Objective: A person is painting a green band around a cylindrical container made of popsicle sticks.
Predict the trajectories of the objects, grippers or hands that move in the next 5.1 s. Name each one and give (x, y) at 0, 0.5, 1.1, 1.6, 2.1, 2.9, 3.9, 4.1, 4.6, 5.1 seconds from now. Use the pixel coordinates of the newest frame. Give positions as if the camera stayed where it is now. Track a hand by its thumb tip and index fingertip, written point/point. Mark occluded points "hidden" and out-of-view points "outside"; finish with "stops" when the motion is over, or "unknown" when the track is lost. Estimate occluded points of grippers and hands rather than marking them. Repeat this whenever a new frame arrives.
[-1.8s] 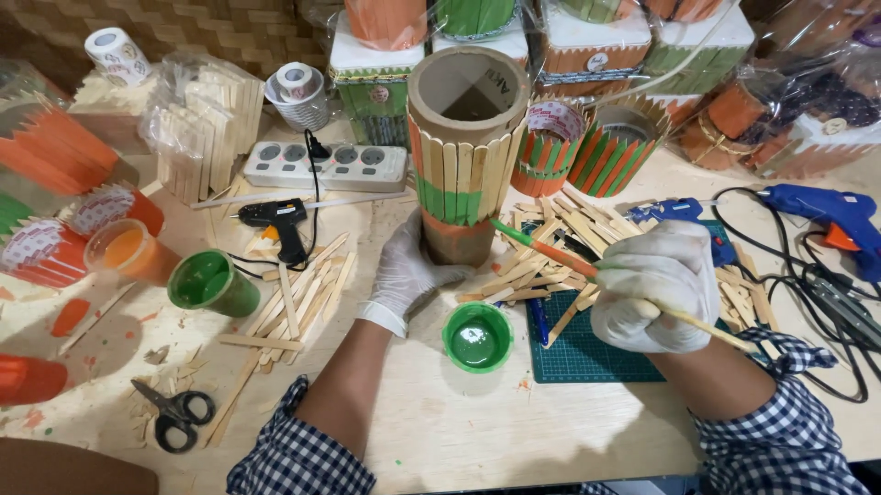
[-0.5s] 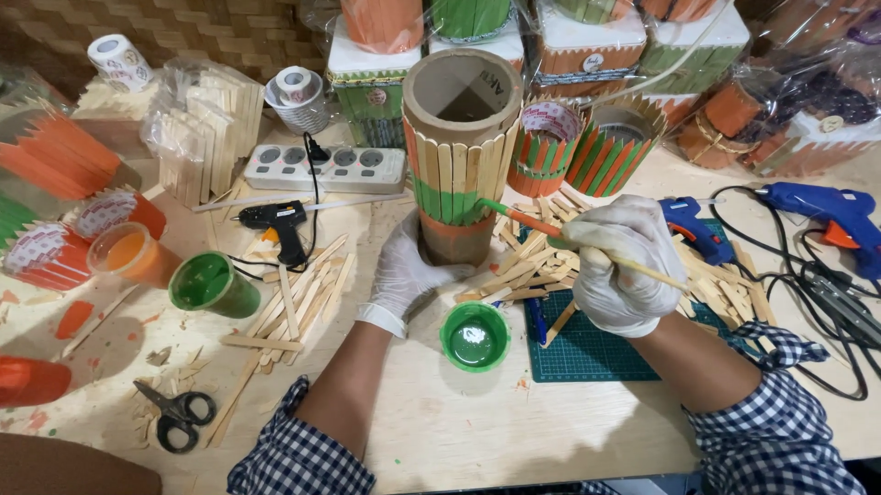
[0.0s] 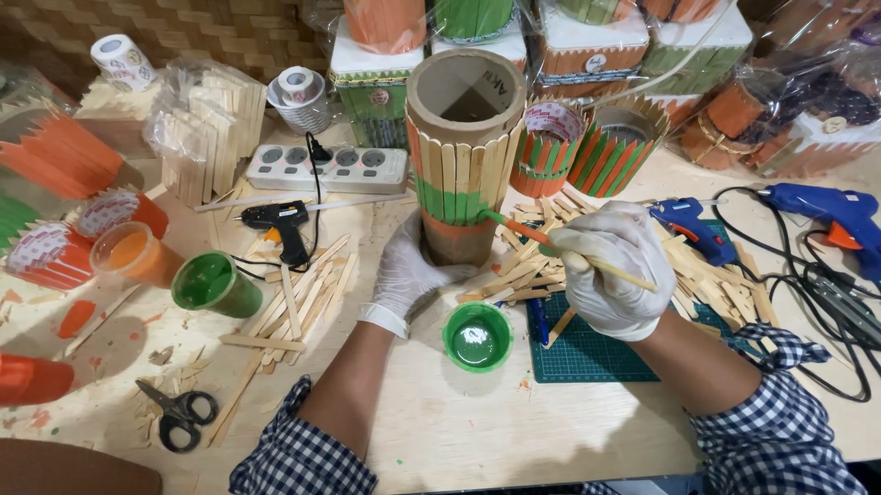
orange-handled paintbrush: (569, 249) (565, 266) (560, 262) (569, 266) (585, 275) (568, 266) (574, 266) (591, 267) (590, 261) (596, 269)
right hand: (564, 264)/(555, 242) (560, 284)/(548, 260) (555, 283)/(545, 257) (568, 286)/(553, 261) (583, 298)/(567, 269) (569, 292)/(554, 260) (576, 292)/(558, 261) (591, 295)/(566, 255) (590, 286)/(566, 249) (604, 297)/(577, 258)

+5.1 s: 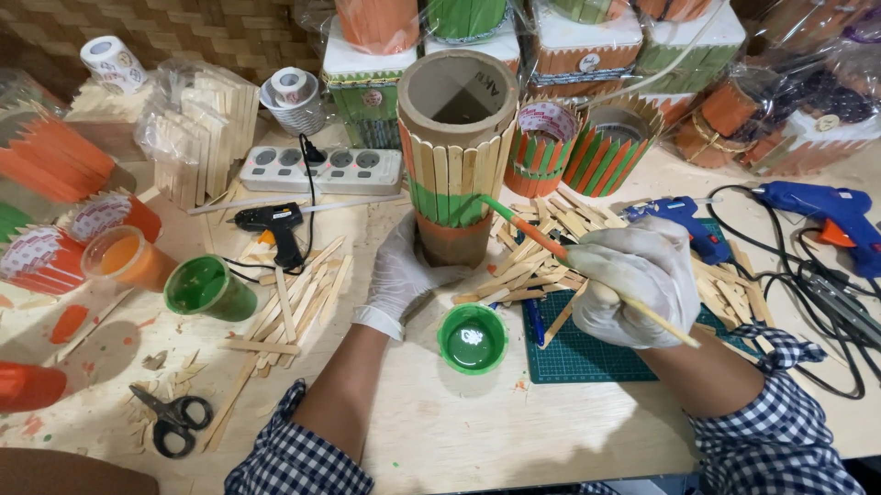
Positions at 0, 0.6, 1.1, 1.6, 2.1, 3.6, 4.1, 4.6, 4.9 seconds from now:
orange-handled paintbrush: (591, 269) (582, 251) (613, 306) (562, 312) (555, 304) (552, 290) (557, 290) (561, 295) (564, 309)
right hand: (599, 298)/(572, 258) (598, 273)/(572, 245) (632, 347)/(594, 313) (570, 333)/(560, 323) (565, 327)/(554, 313) (563, 301)/(551, 297) (568, 304)/(553, 299) (571, 307)/(555, 303) (569, 311)/(554, 309)

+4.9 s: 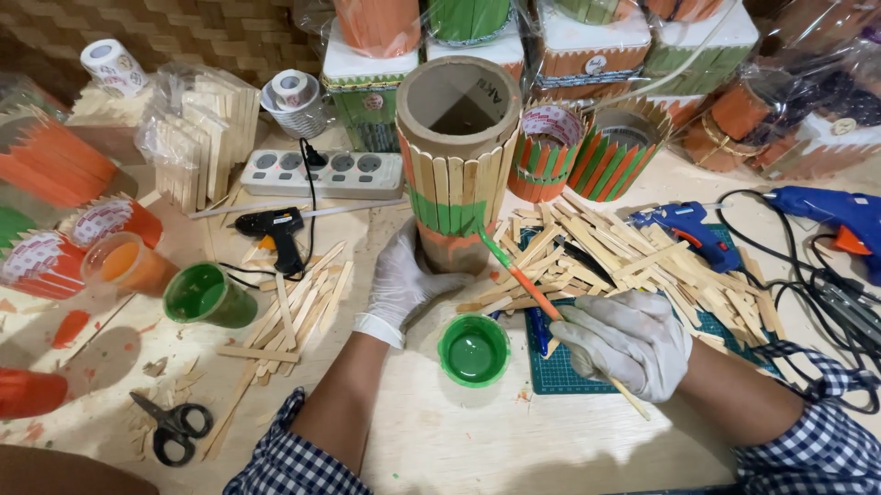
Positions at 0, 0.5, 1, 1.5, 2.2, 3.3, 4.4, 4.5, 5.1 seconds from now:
orange-handled paintbrush: (563, 325) (578, 319) (629, 325) (619, 269) (590, 297) (560, 299) (641, 257) (628, 252) (599, 253)
cardboard tube covered in popsicle sticks: (457, 168) (460, 167) (469, 170) (471, 170) stops
left hand: (480, 277)/(446, 218) (479, 277)/(435, 218) (475, 280)/(437, 214) (437, 214)/(448, 204) (464, 243)/(448, 203) (490, 275)/(449, 220) stops
right hand: (568, 327)/(553, 324) (587, 320)/(566, 319) (669, 331)/(675, 339) (656, 248)/(632, 254) (615, 297)/(613, 290) (557, 303)/(540, 301) (679, 261)/(679, 255) (664, 256)/(647, 245) (633, 264)/(656, 278)

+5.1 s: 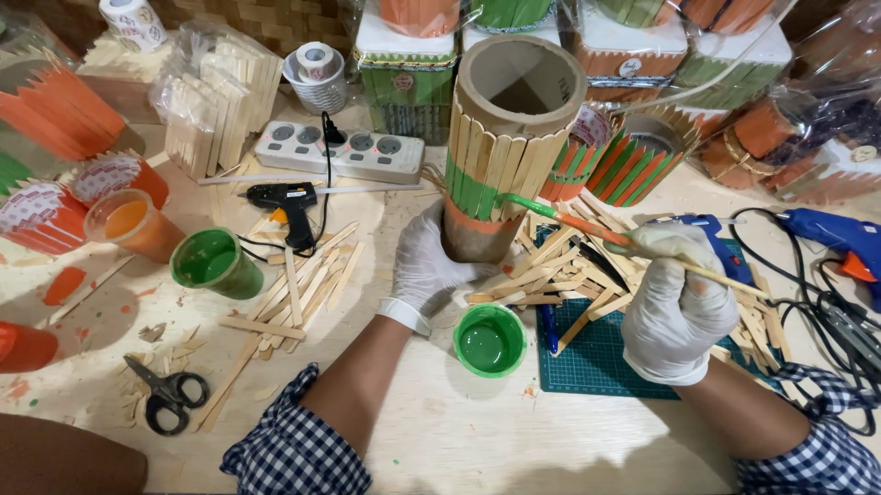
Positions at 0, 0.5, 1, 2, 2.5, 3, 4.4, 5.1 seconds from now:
orange-handled paintbrush: (636, 246) (627, 257) (614, 268) (615, 272) stops
right hand: (666, 261)/(699, 273) (647, 265)/(679, 281) (633, 276)/(669, 292) (623, 279)/(612, 272) (615, 285)/(604, 275) (612, 279)/(603, 272) (614, 297)/(603, 278) (615, 298)/(605, 278)

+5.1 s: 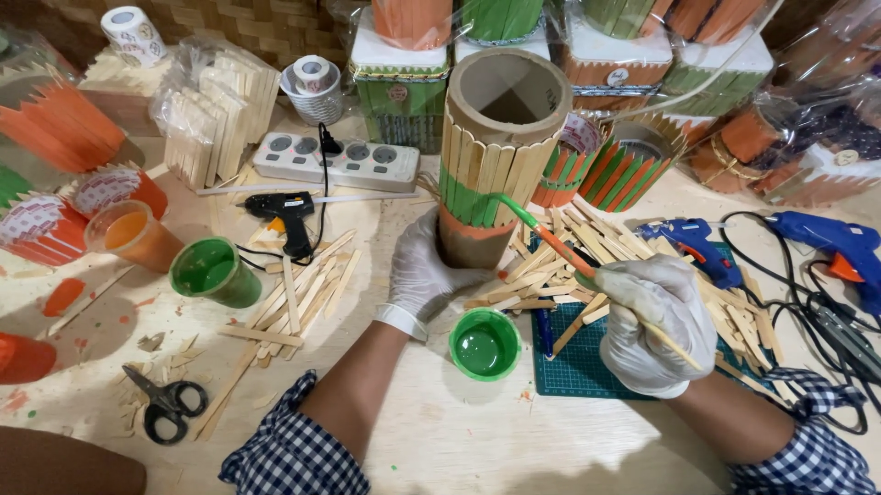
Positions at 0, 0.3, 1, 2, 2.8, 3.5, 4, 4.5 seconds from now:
orange-handled paintbrush: (600, 279) (599, 289) (596, 291) (603, 288) (596, 288) (656, 341) (611, 378) (650, 361)
left hand: (504, 268)/(472, 216) (504, 265)/(473, 215) (503, 268)/(473, 218) (505, 268)/(479, 215) (499, 270)/(470, 218) (496, 281)/(449, 213) (502, 271)/(462, 207) (498, 274)/(460, 212)
right hand: (606, 300)/(596, 281) (613, 306)/(598, 285) (597, 305)/(588, 290) (610, 313)/(595, 288) (608, 311)/(590, 288) (696, 350)/(668, 333) (651, 396)/(611, 375) (677, 378)/(642, 356)

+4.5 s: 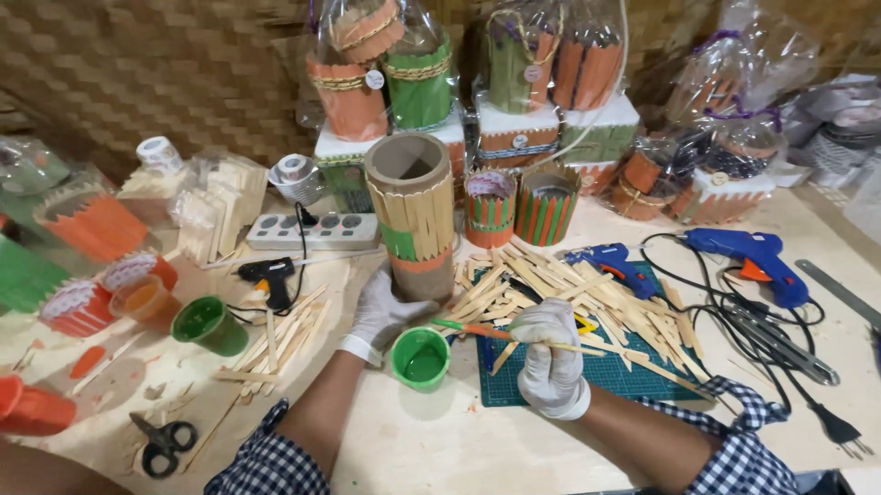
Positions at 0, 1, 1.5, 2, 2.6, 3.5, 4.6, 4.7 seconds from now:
orange-handled paintbrush: (519, 337) (504, 322) (446, 300) (421, 313) (441, 298) (498, 248) (480, 259) (476, 259)
cardboard tube covered in popsicle sticks: (416, 220) (422, 219) (427, 215) stops
right hand: (536, 346)/(516, 336) (529, 314)/(512, 315) (446, 290)/(442, 299) (415, 314)/(411, 314) (442, 288)/(434, 301) (515, 245)/(503, 246) (482, 259)/(474, 258) (480, 260)/(474, 258)

